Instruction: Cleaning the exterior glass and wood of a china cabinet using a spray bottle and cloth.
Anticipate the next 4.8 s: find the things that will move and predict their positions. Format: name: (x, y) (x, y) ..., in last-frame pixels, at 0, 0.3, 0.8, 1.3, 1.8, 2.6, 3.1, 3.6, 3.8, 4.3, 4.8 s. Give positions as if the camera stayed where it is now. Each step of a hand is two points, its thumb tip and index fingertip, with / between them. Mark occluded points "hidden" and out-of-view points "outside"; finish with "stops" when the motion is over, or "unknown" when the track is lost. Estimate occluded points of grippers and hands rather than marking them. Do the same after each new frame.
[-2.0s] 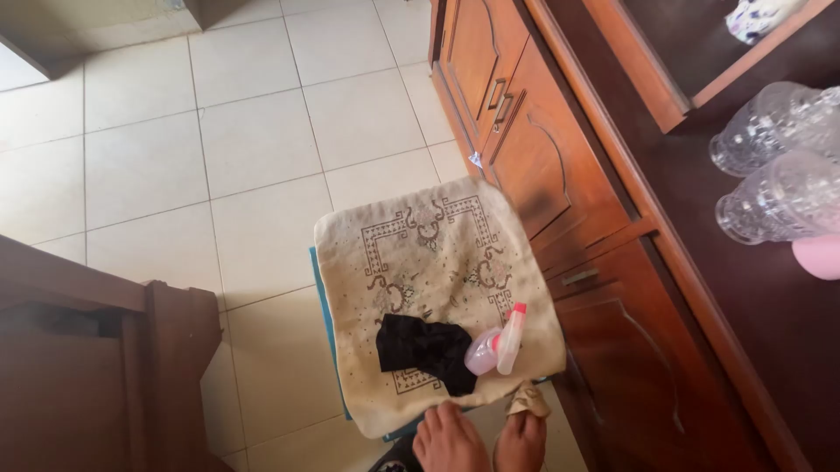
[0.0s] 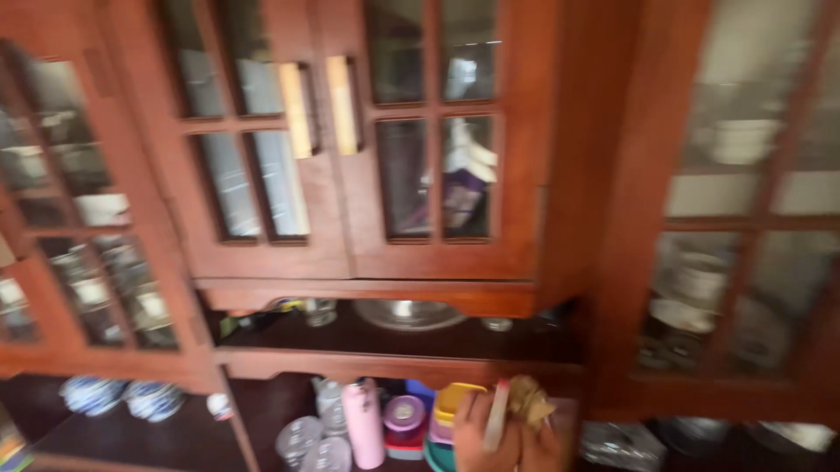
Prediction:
pink spray bottle with white trigger head and red nozzle: (496, 422) (614, 313) (599, 222) (664, 225) (768, 251) outside outside outside outside outside (803, 355)
beige cleaning cloth: (529, 400) (682, 300) (726, 162) (781, 197) outside outside outside outside outside outside outside
left hand: (511, 415)/(509, 388) (645, 314)/(640, 290) (663, 206)/(647, 199) (740, 226)/(712, 193) outside/(825, 233) outside outside outside outside outside outside
right hand: (531, 453)/(523, 441) (688, 324)/(655, 297) (679, 175)/(688, 148) (729, 237)/(729, 189) outside outside outside outside outside outside outside

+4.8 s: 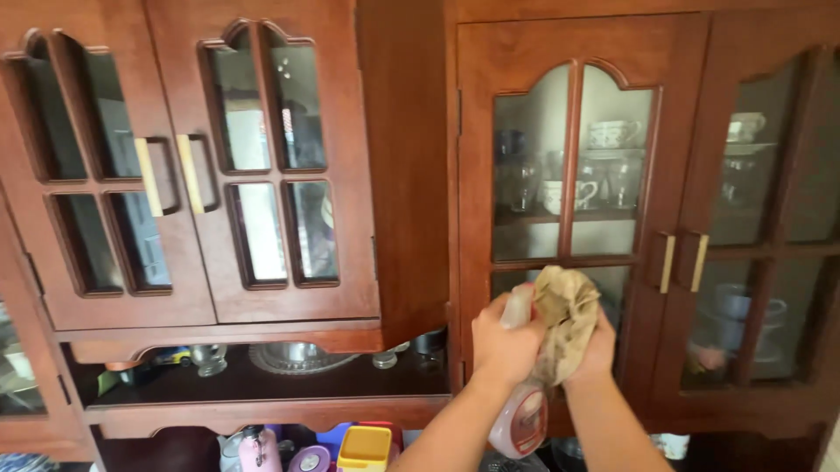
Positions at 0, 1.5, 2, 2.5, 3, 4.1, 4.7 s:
pink spray bottle with white trigger head and red nozzle: (516, 312) (535, 244) (592, 252) (566, 313) (567, 307) (571, 394) (557, 404)
beige cleaning cloth: (564, 315) (582, 296) (611, 299) (596, 280) (593, 290) (588, 339) (569, 361)
left hand: (539, 316)/(536, 308) (551, 250)/(544, 246) (607, 268)/(604, 259) (579, 323)/(573, 318) (578, 316)/(575, 317) (583, 403)/(581, 400) (564, 413)/(561, 414)
right hand: (591, 299)/(568, 282) (610, 269)/(584, 250) (621, 275)/(601, 254) (630, 265)/(603, 250) (615, 276)/(591, 262) (618, 324)/(593, 306) (595, 343)/(567, 338)

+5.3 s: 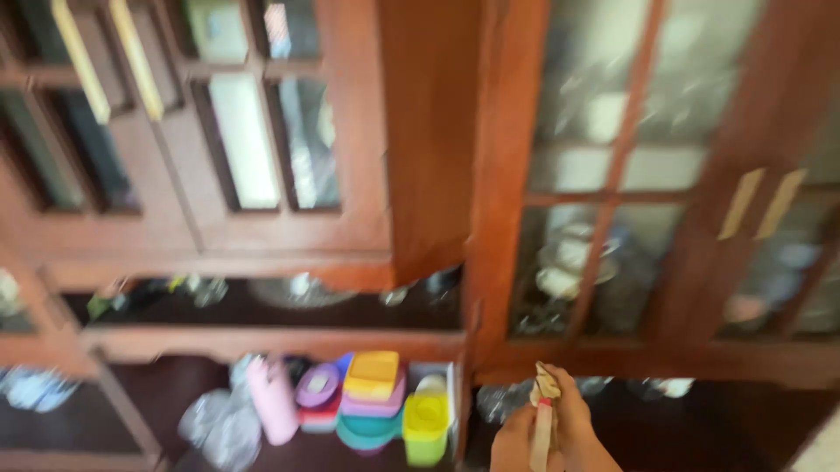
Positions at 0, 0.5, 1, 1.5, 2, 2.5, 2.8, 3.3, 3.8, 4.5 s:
pink spray bottle with white trigger head and red nozzle: (541, 439) outside outside outside outside outside hidden hidden hidden hidden
beige cleaning cloth: (545, 385) outside outside outside outside outside (449, 465) (725, 141) outside outside
left hand: (553, 429)/(544, 409) outside outside outside outside outside outside/(420, 471) (684, 145)/(690, 69) outside outside
right hand: (551, 363)/(544, 379) outside outside outside outside outside (398, 455)/(397, 434) (687, 166)/(697, 126) outside outside

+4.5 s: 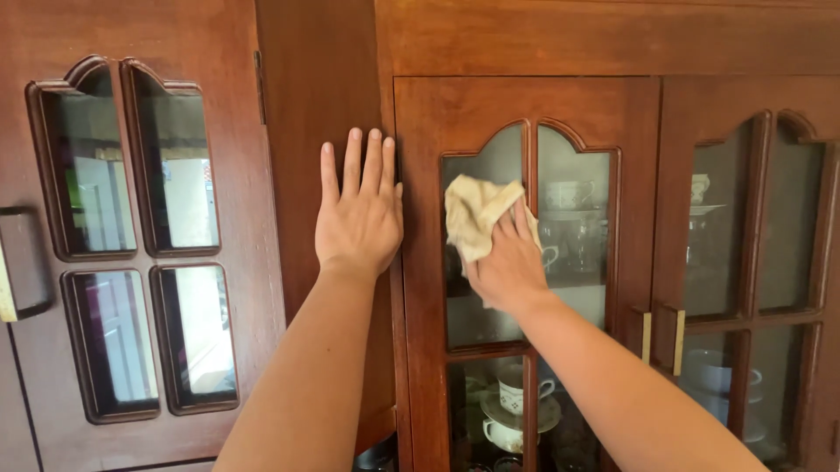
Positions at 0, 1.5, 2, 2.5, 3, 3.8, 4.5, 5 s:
beige cleaning cloth: (480, 216) (451, 80) (405, 78) (412, 77) (427, 91) (428, 36) (447, 47) (447, 56)
left hand: (398, 190)/(387, 140) (353, 138)/(344, 77) (358, 132)/(337, 72) (359, 135)/(340, 78) (359, 137)/(341, 78) (356, 106)/(348, 40) (361, 110)/(352, 45) (365, 114)/(361, 54)
right hand: (464, 252)/(462, 208) (414, 103)/(430, 79) (378, 105)/(378, 58) (381, 105)/(390, 61) (395, 105)/(405, 65) (406, 70)/(432, 77) (413, 72)/(422, 32) (412, 78)/(428, 33)

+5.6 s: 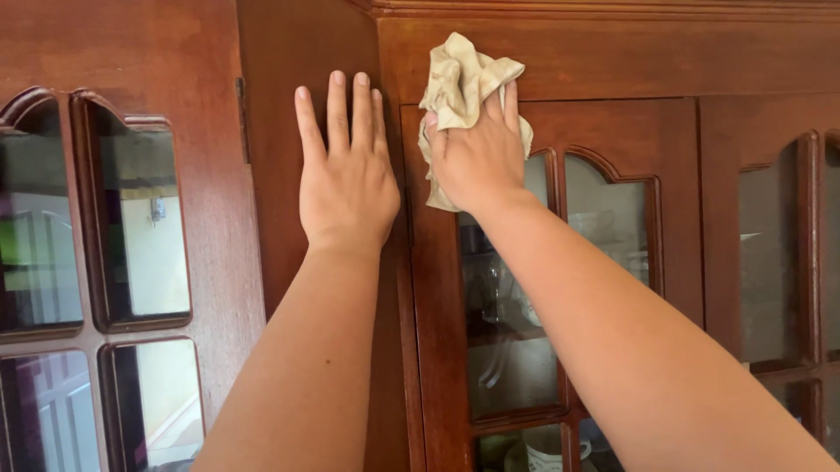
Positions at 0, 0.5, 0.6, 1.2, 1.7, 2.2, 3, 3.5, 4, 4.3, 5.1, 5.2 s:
beige cleaning cloth: (466, 89) (455, 111) (467, 87) (458, 72) (521, 59) (477, 100) (512, 81) (514, 88) (511, 93) (476, 115) (505, 79) (553, 61)
left hand: (380, 150)/(373, 86) (381, 148)/(373, 78) (379, 146)/(371, 79) (379, 146)/(371, 78) (377, 142)/(371, 75) (377, 146)/(373, 79) (384, 147)/(376, 81) (386, 148)/(379, 82) (378, 146)/(374, 80) (380, 142)/(380, 70) (382, 141)/(374, 73) (380, 146)/(372, 76)
right hand: (431, 115)/(443, 68) (433, 142)/(430, 88) (434, 127)/(434, 79) (423, 107)/(422, 71) (476, 78)/(488, 51) (444, 130)/(448, 86) (464, 116)/(472, 73) (471, 111)/(480, 71) (469, 122)/(484, 75) (443, 139)/(454, 92) (465, 86)/(485, 58) (508, 75)/(526, 71)

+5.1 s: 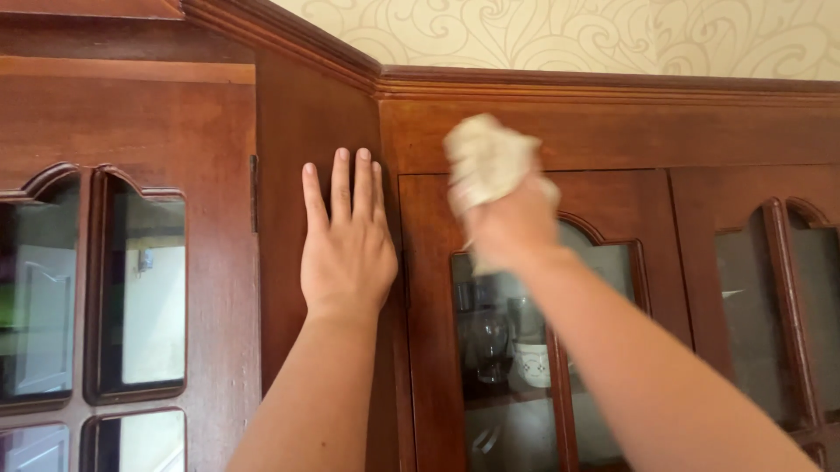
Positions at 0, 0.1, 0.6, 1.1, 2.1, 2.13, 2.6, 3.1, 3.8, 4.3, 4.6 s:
beige cleaning cloth: (491, 164) (533, 148) (447, 220) (437, 259) (493, 332) (497, 345) (501, 353) (509, 345) (451, 381) (434, 255) (430, 204)
left hand: (379, 220)/(373, 161) (377, 224)/(371, 163) (374, 228)/(370, 171) (376, 237)/(370, 179) (423, 322)/(408, 266) (422, 322)/(408, 266) (419, 327)/(406, 269) (414, 327)/(403, 268) (403, 334)/(403, 265) (411, 295)/(383, 243) (403, 211)/(382, 161)
right hand: (454, 171)/(472, 145) (493, 160)/(509, 155) (424, 230)/(430, 190) (417, 285)/(408, 238) (483, 358)/(465, 305) (493, 366)/(469, 309) (457, 378)/(493, 306) (466, 362)/(477, 318) (430, 413)/(437, 337) (402, 292)/(403, 230) (398, 235)/(390, 181)

